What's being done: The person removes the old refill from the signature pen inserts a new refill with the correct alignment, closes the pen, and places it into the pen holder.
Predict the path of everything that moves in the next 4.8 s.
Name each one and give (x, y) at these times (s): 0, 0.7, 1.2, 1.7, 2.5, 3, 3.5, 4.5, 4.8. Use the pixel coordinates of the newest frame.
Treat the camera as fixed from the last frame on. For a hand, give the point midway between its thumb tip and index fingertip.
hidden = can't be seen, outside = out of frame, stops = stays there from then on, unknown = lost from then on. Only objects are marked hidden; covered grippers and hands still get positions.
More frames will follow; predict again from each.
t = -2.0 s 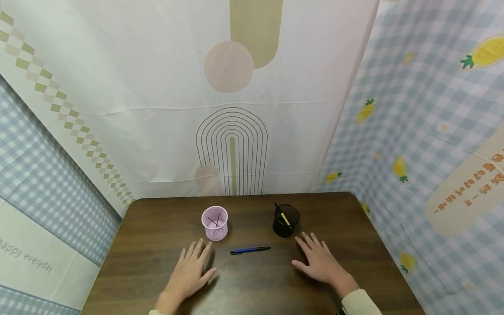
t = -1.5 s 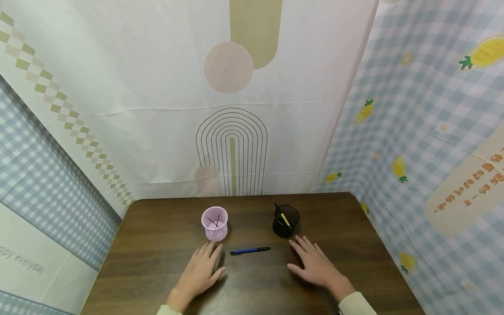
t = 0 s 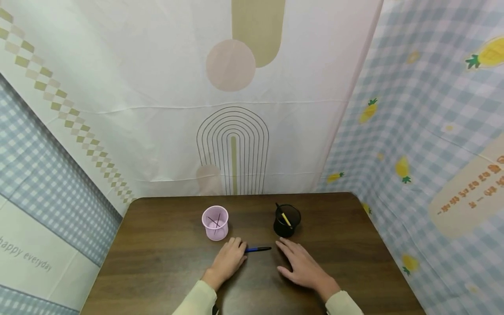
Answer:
blue pen barrel: (247, 250) (248, 250) (246, 250) (246, 246) (251, 241) (253, 241) (253, 240) (254, 238) (255, 229)
black pen grip section: (265, 249) (265, 248) (263, 248) (265, 245) (269, 240) (271, 240) (271, 240) (272, 237) (274, 229)
left hand: (248, 249) (244, 250) (241, 251) (241, 247) (245, 240) (247, 241) (247, 239) (252, 235) (252, 227)
right hand: (279, 254) (275, 251) (278, 246) (275, 240) (268, 237) (269, 239) (272, 238) (274, 236) (276, 228)

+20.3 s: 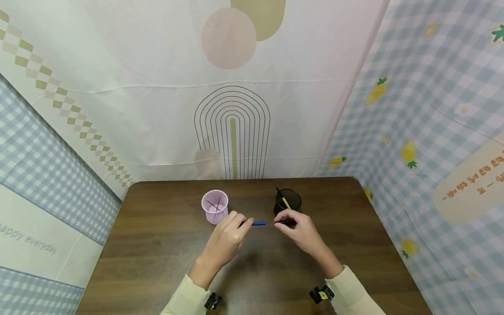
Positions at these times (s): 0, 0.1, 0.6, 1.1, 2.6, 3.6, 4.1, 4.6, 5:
blue pen barrel: hidden hidden hidden hidden (242, 228) (240, 241) stops
left hand: (252, 221) (252, 221) (250, 219) (249, 218) (241, 230) (238, 238) stops

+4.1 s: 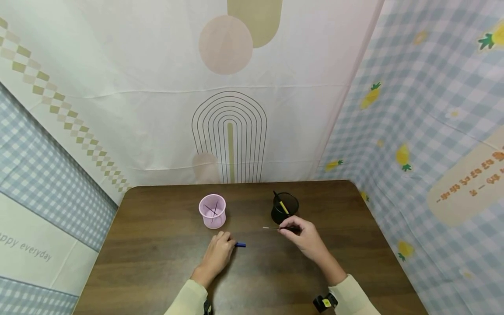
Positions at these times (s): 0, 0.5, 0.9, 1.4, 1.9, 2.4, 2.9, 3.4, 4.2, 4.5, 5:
black pen grip section: (288, 228) (289, 229) (288, 229) (288, 229) (286, 231) (282, 232) stops
left hand: (236, 244) (237, 244) (237, 246) (237, 242) (239, 232) (252, 229) (265, 231) (267, 233) (267, 232) (265, 232) (261, 232)
right hand: (282, 229) (282, 230) (281, 229) (282, 229) (279, 230) (275, 232) stops

